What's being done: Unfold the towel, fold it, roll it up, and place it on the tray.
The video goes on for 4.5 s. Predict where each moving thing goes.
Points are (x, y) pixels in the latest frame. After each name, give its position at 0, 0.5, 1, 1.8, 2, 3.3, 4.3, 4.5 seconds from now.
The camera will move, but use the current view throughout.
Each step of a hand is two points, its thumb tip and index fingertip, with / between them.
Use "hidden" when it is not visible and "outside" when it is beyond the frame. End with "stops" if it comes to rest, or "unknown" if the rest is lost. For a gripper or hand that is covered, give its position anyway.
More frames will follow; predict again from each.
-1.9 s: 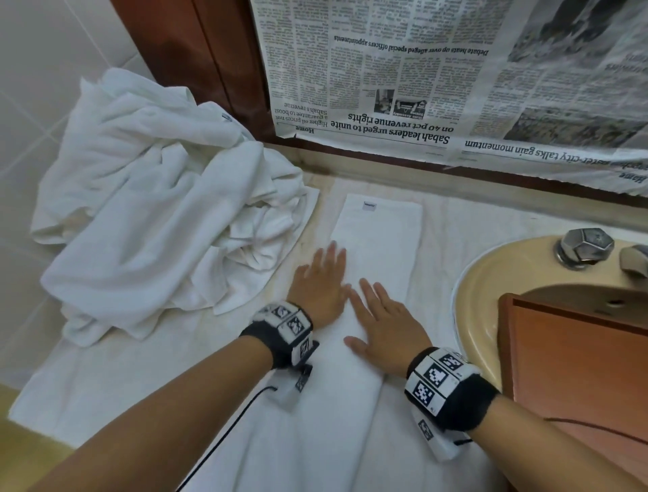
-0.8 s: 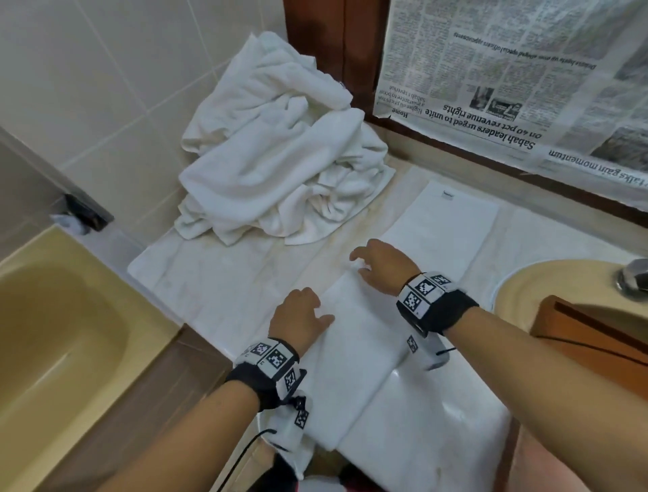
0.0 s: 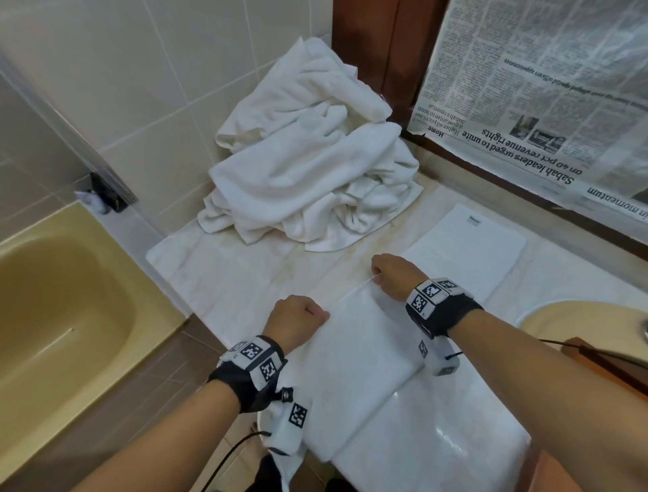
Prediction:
white towel folded into a strip: (390, 325) (386, 325) (396, 312) (417, 319) (417, 321) (410, 307) (412, 303) (412, 301)
left hand: (326, 312)/(320, 322) (314, 303)/(305, 319) (319, 306)/(303, 311) (301, 330)/(303, 320) (326, 336)/(317, 315) (295, 384)/(288, 374) (272, 347)/(258, 340) (304, 333)/(290, 332)
right hand: (380, 276)/(377, 275) (380, 278)/(377, 272) (338, 326)/(348, 290) (398, 308)/(401, 273) (386, 312)/(390, 279) (355, 328)/(372, 289) (368, 319)/(369, 287) (352, 329)/(364, 295)

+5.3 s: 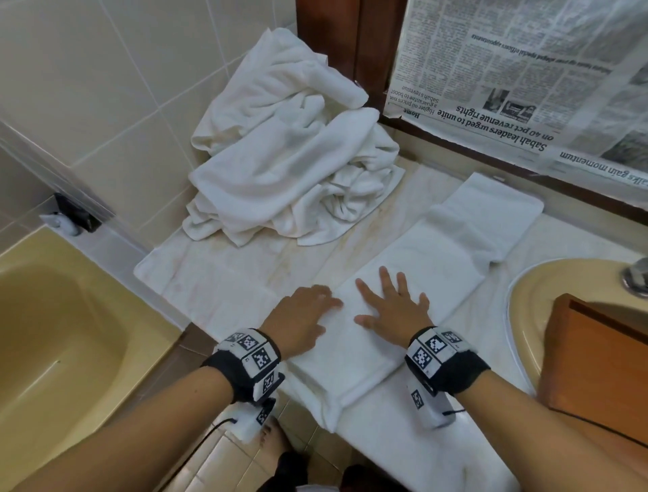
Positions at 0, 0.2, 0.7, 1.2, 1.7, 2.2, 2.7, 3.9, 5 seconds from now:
white towel folded into a strip: (415, 276) (415, 267) (411, 266) (401, 274) (396, 279) (400, 278) (398, 280) (388, 296) (406, 286)
left hand: (324, 325)/(339, 299) (318, 341)/(333, 309) (305, 340)/(318, 306) (301, 342)/(318, 306) (300, 343)/(317, 306) (306, 346)/(318, 311) (308, 347)/(320, 311) (295, 424)/(332, 396) (340, 361)/(360, 324)
right hand: (357, 316)/(359, 280) (366, 300)/(367, 265) (362, 307)/(359, 303) (341, 380)/(343, 366) (347, 379)/(353, 379) (351, 376)/(362, 388) (367, 378)/(372, 388) (370, 342)/(396, 309) (364, 391)/(398, 363)

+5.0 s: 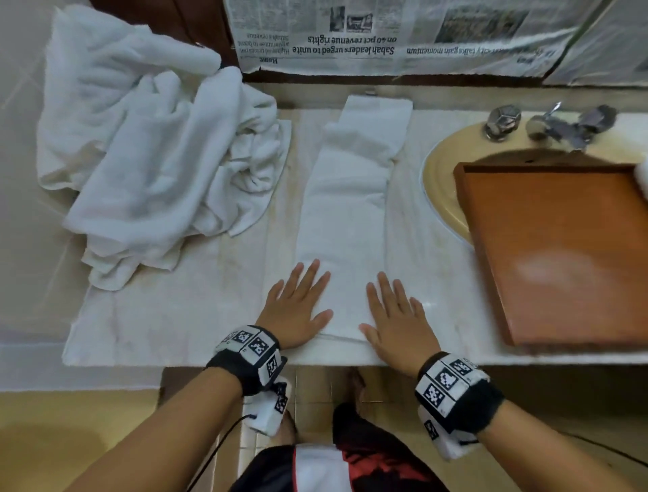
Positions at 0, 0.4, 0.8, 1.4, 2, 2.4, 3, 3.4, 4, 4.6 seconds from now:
white towel folded into a strip: (347, 218) (341, 223) (344, 233) (350, 240) (351, 250) (351, 249) (351, 250) (351, 249) (356, 244) (358, 244)
left hand: (329, 310)/(327, 271) (328, 315)/(327, 277) (331, 335)/(329, 299) (322, 324)/(309, 286) (312, 328)/(302, 290) (331, 345)/(319, 308) (320, 402)/(333, 353) (326, 389)/(328, 359) (331, 351)/(326, 346) (325, 347)/(326, 344)
right hand: (360, 320)/(373, 282) (363, 362)/(364, 324) (349, 324)/(361, 290) (365, 335)/(375, 295) (374, 384)/(360, 327) (386, 375)/(372, 338) (383, 385)/(369, 344) (380, 368)/(379, 355) (400, 344)/(398, 342) (400, 347)/(393, 344)

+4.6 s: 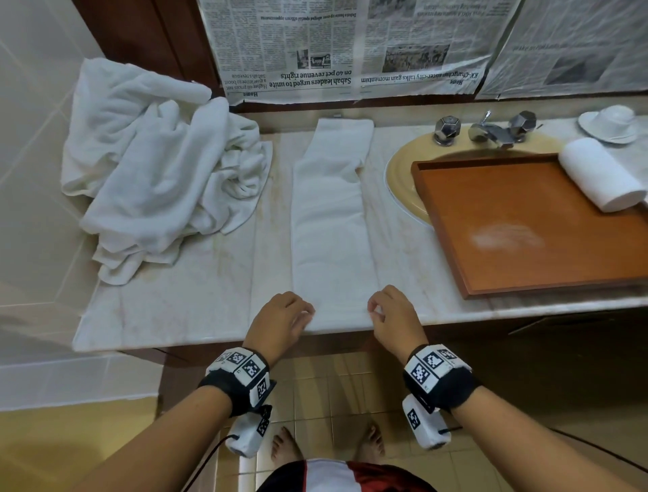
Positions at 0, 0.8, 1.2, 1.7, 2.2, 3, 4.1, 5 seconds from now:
white towel folded into a strip: (330, 223) (328, 216) (329, 222) (329, 221) (330, 223) (331, 218) (334, 220) (336, 208)
left hand: (309, 315)/(310, 314) (313, 313)/(307, 302) (312, 318)/(312, 306) (305, 304)/(310, 302) (304, 320)/(303, 312) (305, 293)/(286, 304) (315, 311)/(314, 306) (327, 290)/(323, 288)
right hand: (375, 310)/(368, 308) (371, 290)/(368, 282) (373, 308)/(372, 308) (373, 299)/(369, 299) (371, 321)/(366, 309) (366, 294)/(375, 290) (364, 327)/(357, 308) (359, 306)/(358, 290)

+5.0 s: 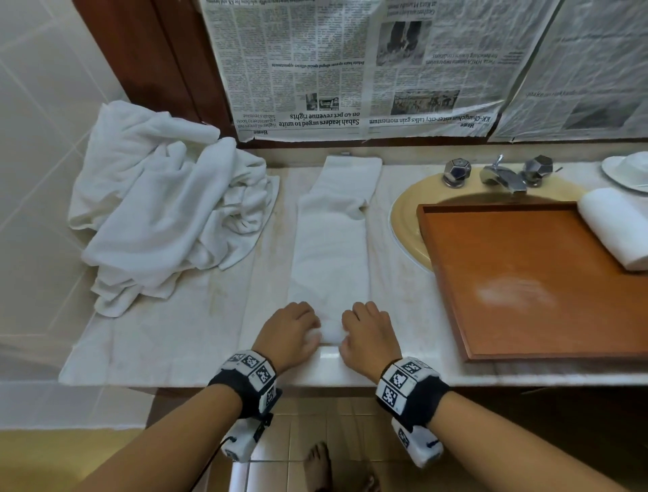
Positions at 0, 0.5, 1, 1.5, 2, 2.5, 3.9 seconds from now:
left hand: (316, 340)/(314, 336) (305, 322)/(309, 324) (314, 323)/(318, 306) (313, 305)/(315, 304) (323, 330)/(319, 312) (309, 324)/(315, 304) (312, 318)/(326, 306)
right hand: (350, 360)/(349, 343) (358, 354)/(350, 337) (346, 327)/(347, 315) (351, 311)/(351, 304) (347, 338)/(353, 320) (359, 335)/(353, 317) (370, 334)/(354, 313)

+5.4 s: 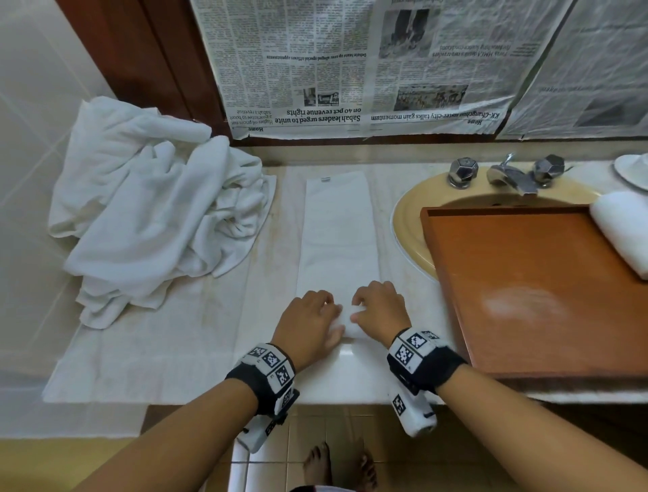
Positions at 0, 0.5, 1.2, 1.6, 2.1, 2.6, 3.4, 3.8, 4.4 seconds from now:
white towel folded into a strip: (339, 266) (340, 267) (339, 275) (341, 275) (338, 286) (338, 284) (333, 301) (323, 295) (313, 303)
left hand: (341, 333)/(334, 320) (341, 329)/(336, 300) (326, 339)/(331, 317) (323, 335)/(335, 298) (333, 304)/(328, 296) (329, 345)/(330, 306) (330, 346)/(320, 305) (324, 337)/(313, 304) (311, 362)/(307, 326)
right hand: (352, 310)/(353, 299) (353, 336)/(355, 306) (349, 340)/(348, 321) (362, 338)/(354, 306) (354, 305)/(358, 294) (361, 345)/(356, 307) (356, 336)/(364, 301) (362, 329)/(370, 307) (353, 342)/(358, 315)

